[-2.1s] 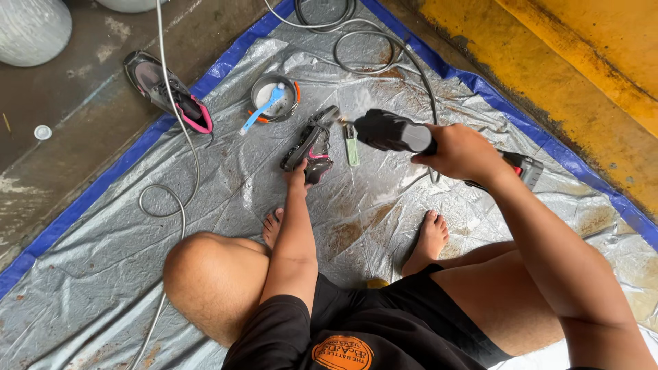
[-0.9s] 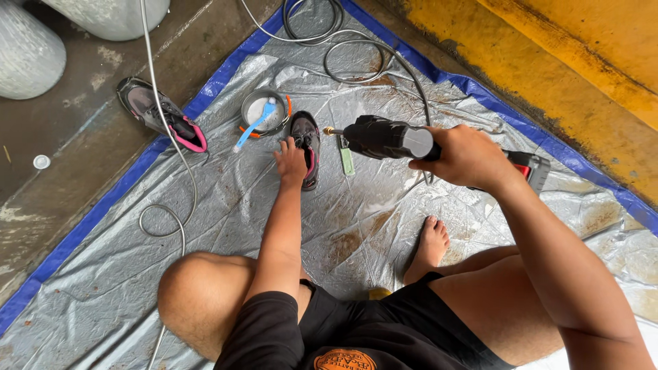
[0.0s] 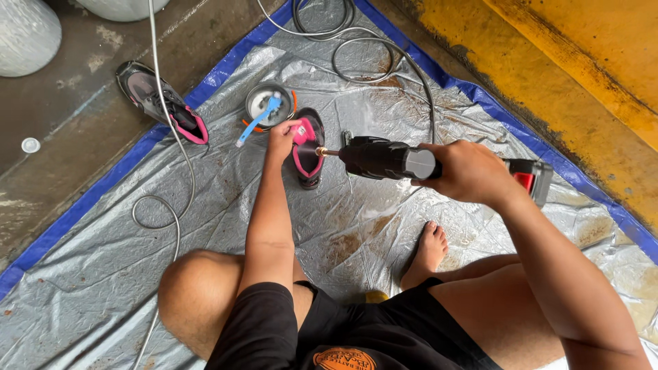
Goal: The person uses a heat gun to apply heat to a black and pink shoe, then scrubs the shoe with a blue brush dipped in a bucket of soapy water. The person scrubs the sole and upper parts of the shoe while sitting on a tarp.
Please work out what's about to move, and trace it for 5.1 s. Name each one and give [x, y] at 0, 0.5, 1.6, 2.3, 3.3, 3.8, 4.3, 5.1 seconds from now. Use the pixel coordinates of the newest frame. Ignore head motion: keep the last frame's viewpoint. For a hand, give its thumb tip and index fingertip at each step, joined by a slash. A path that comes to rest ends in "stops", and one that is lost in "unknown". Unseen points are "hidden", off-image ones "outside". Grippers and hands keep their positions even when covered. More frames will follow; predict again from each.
black and pink shoe: [308, 147] [308, 146] [329, 150] [308, 146] [310, 148] [311, 149] [323, 149] [304, 147]
black cordless spray gun: [424, 164] [421, 159] [451, 164] [440, 165] [438, 158] [439, 159] [439, 170] [392, 208]
left hand: [296, 128]/[302, 119] [307, 158]/[296, 122] [331, 151]/[329, 132] [296, 133]/[299, 127] [316, 142]/[301, 149] [320, 135]/[296, 124] [329, 139]/[310, 116] [298, 141]/[278, 116]
right hand: [416, 183]/[419, 160] [412, 180]/[412, 152] [435, 183]/[449, 169] [432, 192]/[447, 183] [427, 179]/[440, 163] [425, 179]/[439, 167] [435, 188]/[432, 161] [401, 212]/[392, 207]

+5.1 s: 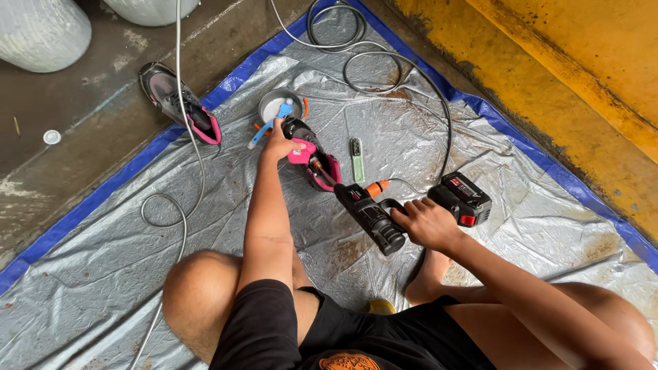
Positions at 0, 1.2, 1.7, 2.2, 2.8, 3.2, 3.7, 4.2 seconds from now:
black and pink shoe: [311, 153] [332, 125] [341, 123] [335, 128] [326, 134] [308, 149] [320, 135] [329, 121]
black cordless spray gun: [396, 213] [408, 179] [413, 175] [410, 180] [415, 192] [404, 204] [415, 187] [420, 184]
left hand: [305, 147]/[287, 123] [331, 131]/[338, 104] [335, 132]/[347, 110] [332, 134]/[340, 108] [325, 131]/[322, 112] [297, 132]/[291, 106] [313, 133]/[317, 111] [323, 142]/[340, 117]
right hand: [405, 216]/[396, 212] [419, 193]/[410, 178] [424, 191]/[417, 172] [422, 197]/[411, 176] [425, 207]/[413, 187] [419, 202]/[408, 200] [429, 198]/[415, 183] [432, 202]/[421, 180]

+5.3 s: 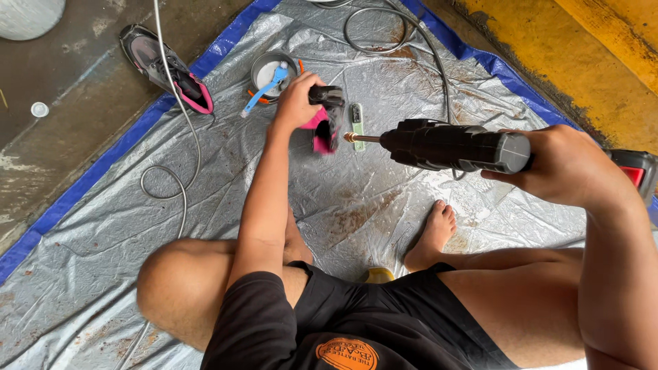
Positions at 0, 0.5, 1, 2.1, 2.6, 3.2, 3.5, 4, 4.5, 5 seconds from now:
black and pink shoe: [326, 117] [322, 98] [310, 132] [315, 129] [325, 121] [320, 128] [329, 120] [331, 121] [344, 102] [349, 94]
black cordless spray gun: [493, 151] [487, 142] [482, 144] [484, 159] [466, 157] [461, 147] [448, 117] [469, 101] [445, 107] [439, 114]
left hand: [317, 105]/[321, 93] [317, 132]/[320, 117] [283, 117]/[302, 102] [310, 107]/[300, 85] [324, 149]/[311, 108] [321, 144]/[303, 162] [332, 132]/[319, 140] [326, 136]/[315, 144] [347, 127]/[336, 130] [329, 117]/[334, 115]
right hand: [489, 179]/[501, 163] [486, 164]/[496, 147] [468, 168]/[489, 156] [482, 177]/[482, 166] [461, 176]/[464, 155] [452, 168]/[459, 147] [433, 133]/[444, 134] [465, 98]/[465, 109] [441, 109]/[439, 115] [442, 115]/[443, 126]

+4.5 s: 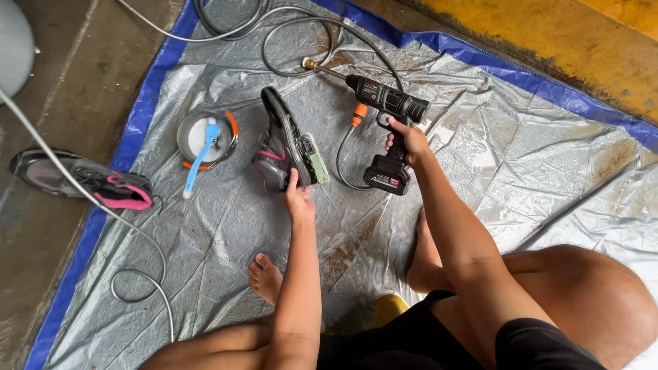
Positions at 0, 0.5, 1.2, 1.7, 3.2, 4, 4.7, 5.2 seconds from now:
black and pink shoe: [285, 141] [284, 137] [270, 160] [269, 198] [269, 186] [274, 198] [268, 191] [272, 192]
blue scrub brush: [200, 158] [200, 158] [200, 158] [200, 158] [200, 158] [200, 158] [228, 119] [232, 124]
left hand: [297, 168]/[288, 170] [270, 171]/[277, 164] [266, 198]/[282, 189] [236, 207]/[243, 199] [256, 192]/[244, 168] [263, 199]/[253, 187] [261, 183]/[232, 158] [266, 184]/[234, 154]
right hand: [387, 118]/[389, 123] [393, 116]/[400, 125] [273, 182]/[272, 145] [280, 216]/[272, 187] [278, 199]/[272, 174] [203, 155]/[203, 153] [243, 123]/[237, 118] [239, 125]/[240, 128]

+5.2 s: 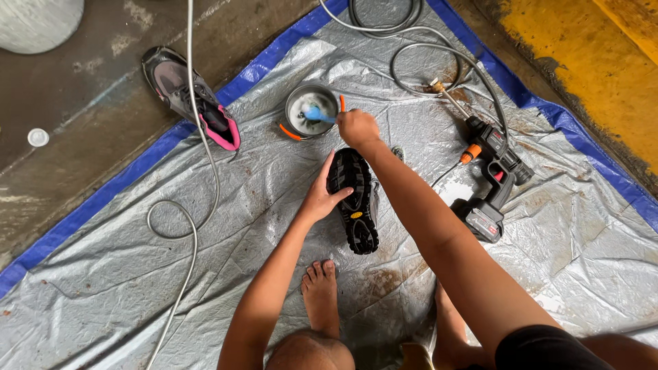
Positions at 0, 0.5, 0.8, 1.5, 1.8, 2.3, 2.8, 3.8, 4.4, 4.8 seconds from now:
black and pink shoe: [355, 199] [347, 202] [346, 203] [357, 204] [361, 193] [363, 202] [365, 201] [362, 205] stops
blue scrub brush: [331, 119] [326, 116] [352, 110] [400, 154] [409, 139] [408, 143] [412, 148] [399, 151] [403, 181] [399, 180]
left hand: [355, 189]/[334, 147] [346, 190]/[326, 150] [346, 190]/[329, 151] [360, 193]/[347, 148] [365, 183]/[348, 140] [367, 199]/[356, 156] [368, 194]/[356, 154] [364, 200]/[351, 163] [371, 208]/[365, 172] [369, 205]/[362, 169]
right hand: [339, 123]/[335, 126] [334, 120]/[334, 120] [365, 116]/[368, 112] [396, 159]/[397, 157] [377, 147]/[399, 144] [375, 153]/[399, 148] [377, 158]/[402, 153] [394, 159]/[396, 170] [378, 192]/[379, 181] [377, 192]/[378, 181]

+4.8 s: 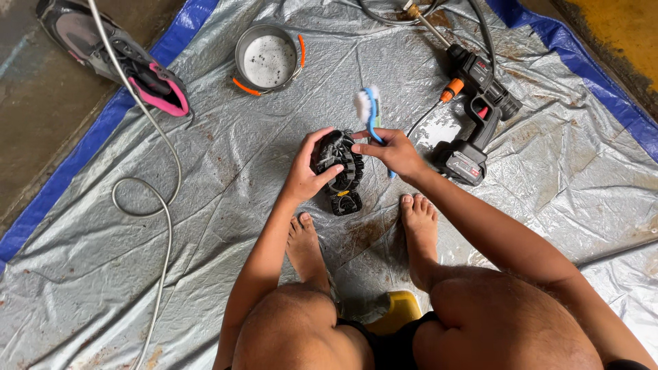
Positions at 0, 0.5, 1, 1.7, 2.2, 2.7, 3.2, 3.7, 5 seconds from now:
black and pink shoe: [339, 171] [342, 169] [338, 168] [340, 167] [340, 168] [342, 169] [333, 157] [328, 149] [327, 157]
blue scrub brush: [376, 134] [381, 108] [375, 116] [391, 111] [378, 120] [388, 110] [397, 92] [396, 108] [380, 122]
left hand: [344, 166]/[332, 127] [345, 158]/[328, 125] [341, 155]/[326, 117] [341, 153]/[325, 114] [344, 154]/[333, 114] [344, 153]/[332, 116] [331, 142]/[316, 108] [325, 136]/[311, 101] [317, 145]/[309, 109]
right hand: [352, 150]/[352, 138] [340, 128]/[373, 119] [334, 144]/[364, 130] [349, 124]/[380, 116] [341, 139]/[370, 128] [347, 127]/[377, 119] [354, 107]/[389, 100] [357, 117]/[389, 115] [342, 130]/[368, 124]

